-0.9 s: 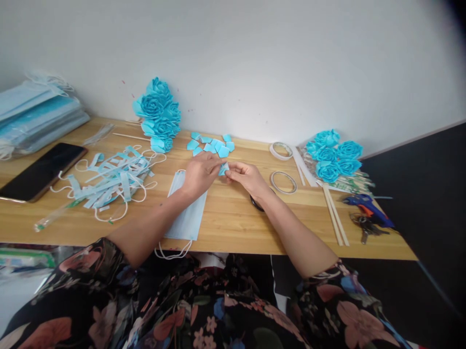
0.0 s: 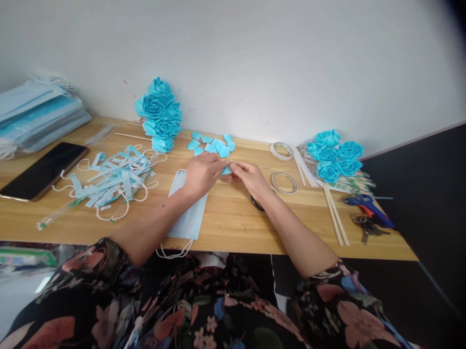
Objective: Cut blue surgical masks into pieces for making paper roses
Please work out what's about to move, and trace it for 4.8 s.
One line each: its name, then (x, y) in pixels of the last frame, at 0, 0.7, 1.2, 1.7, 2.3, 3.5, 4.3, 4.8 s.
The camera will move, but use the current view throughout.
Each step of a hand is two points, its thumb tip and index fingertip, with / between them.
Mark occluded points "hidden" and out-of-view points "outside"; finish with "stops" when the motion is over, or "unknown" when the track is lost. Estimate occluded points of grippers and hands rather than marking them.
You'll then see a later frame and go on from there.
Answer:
left hand: (222, 163)/(229, 164) (222, 162)/(228, 155) (221, 164)/(231, 164) (221, 164)/(231, 165) (228, 160)/(226, 168) (224, 156)/(219, 167) (227, 158)/(223, 168) (228, 158)/(222, 170)
right hand: (229, 165)/(225, 168) (230, 166)/(228, 168) (228, 167)/(228, 170) (232, 161)/(230, 172) (229, 165)/(227, 168) (230, 172)/(225, 155) (227, 170)/(228, 172) (227, 168)/(229, 171)

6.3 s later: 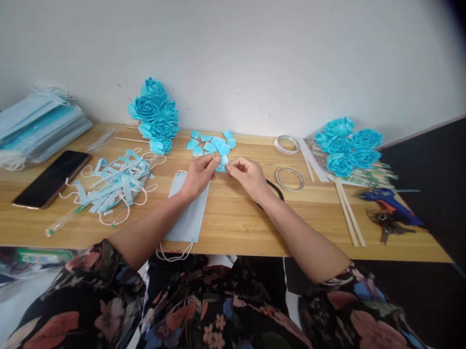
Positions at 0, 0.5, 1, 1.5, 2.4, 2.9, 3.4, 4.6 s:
left hand: (224, 156)/(216, 174) (224, 155)/(214, 173) (224, 157)/(214, 176) (229, 163)/(219, 174) (233, 167)/(220, 173) (224, 159)/(220, 166) (224, 162)/(219, 172) (231, 165)/(223, 171)
right hand: (225, 167)/(230, 172) (226, 167)/(231, 171) (227, 166)/(231, 170) (227, 166)/(224, 156) (233, 159)/(235, 159) (228, 161)/(228, 158) (231, 159)/(231, 164) (228, 166)/(230, 170)

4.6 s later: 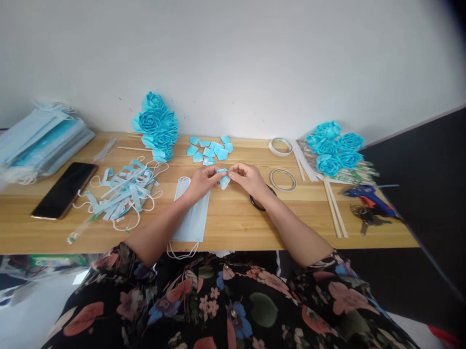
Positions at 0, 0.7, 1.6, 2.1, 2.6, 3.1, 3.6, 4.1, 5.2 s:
small blue mask fabric piece: (224, 178) (221, 169) (223, 167) (224, 169) (224, 169) (225, 170) stops
right hand: (227, 172)/(229, 175) (221, 174)/(225, 174) (228, 171)/(229, 171) (229, 169)/(230, 170) (229, 170)/(230, 170) (229, 170)/(228, 165) (228, 170)/(227, 171) (231, 166)/(230, 156) (230, 167)/(229, 157)

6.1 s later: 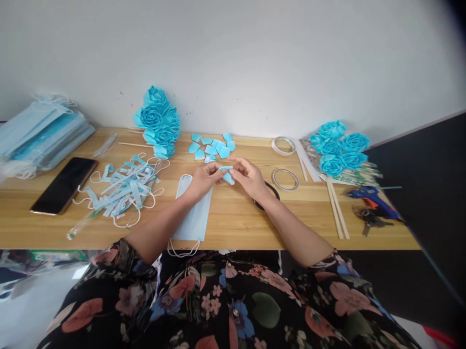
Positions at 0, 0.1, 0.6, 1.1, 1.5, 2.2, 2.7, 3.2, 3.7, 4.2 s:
right hand: (231, 169)/(227, 159) (235, 167)/(230, 157) (228, 173)/(226, 174) (228, 172)/(228, 160) (231, 170)/(228, 160) (233, 168)/(235, 173) (233, 168)/(236, 173) (231, 171)/(231, 172) stops

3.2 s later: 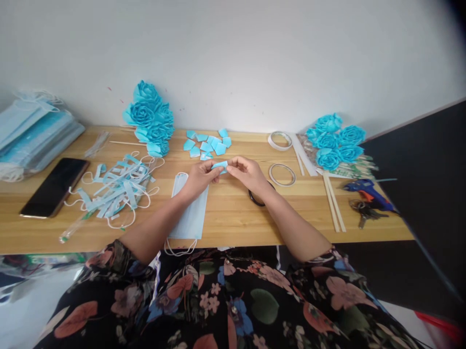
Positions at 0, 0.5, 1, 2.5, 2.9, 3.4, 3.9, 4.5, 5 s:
left hand: (226, 168)/(219, 174) (227, 169)/(221, 171) (224, 169)/(220, 172) (218, 164)/(214, 168) (221, 166)/(217, 170) (223, 166)/(217, 171) (228, 171)/(220, 174) stops
right hand: (227, 167)/(227, 168) (227, 169)/(228, 170) (227, 168)/(227, 170) (250, 166)/(249, 166) (250, 163)/(249, 166) (239, 162)/(234, 164) (230, 166)/(224, 167) (227, 168)/(221, 169) (235, 165)/(222, 164)

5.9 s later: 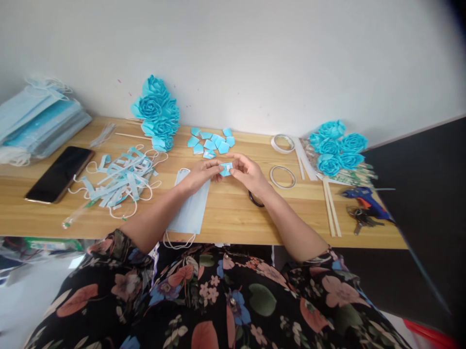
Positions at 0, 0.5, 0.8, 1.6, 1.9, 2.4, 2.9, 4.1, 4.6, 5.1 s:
right hand: (229, 170)/(225, 157) (228, 170)/(223, 160) (229, 169)/(225, 155) (230, 167)/(227, 154) (250, 155)/(243, 150) (258, 170)/(250, 166) (250, 163)/(247, 163) (236, 165)/(229, 165) (231, 167)/(226, 168) (236, 167)/(225, 162)

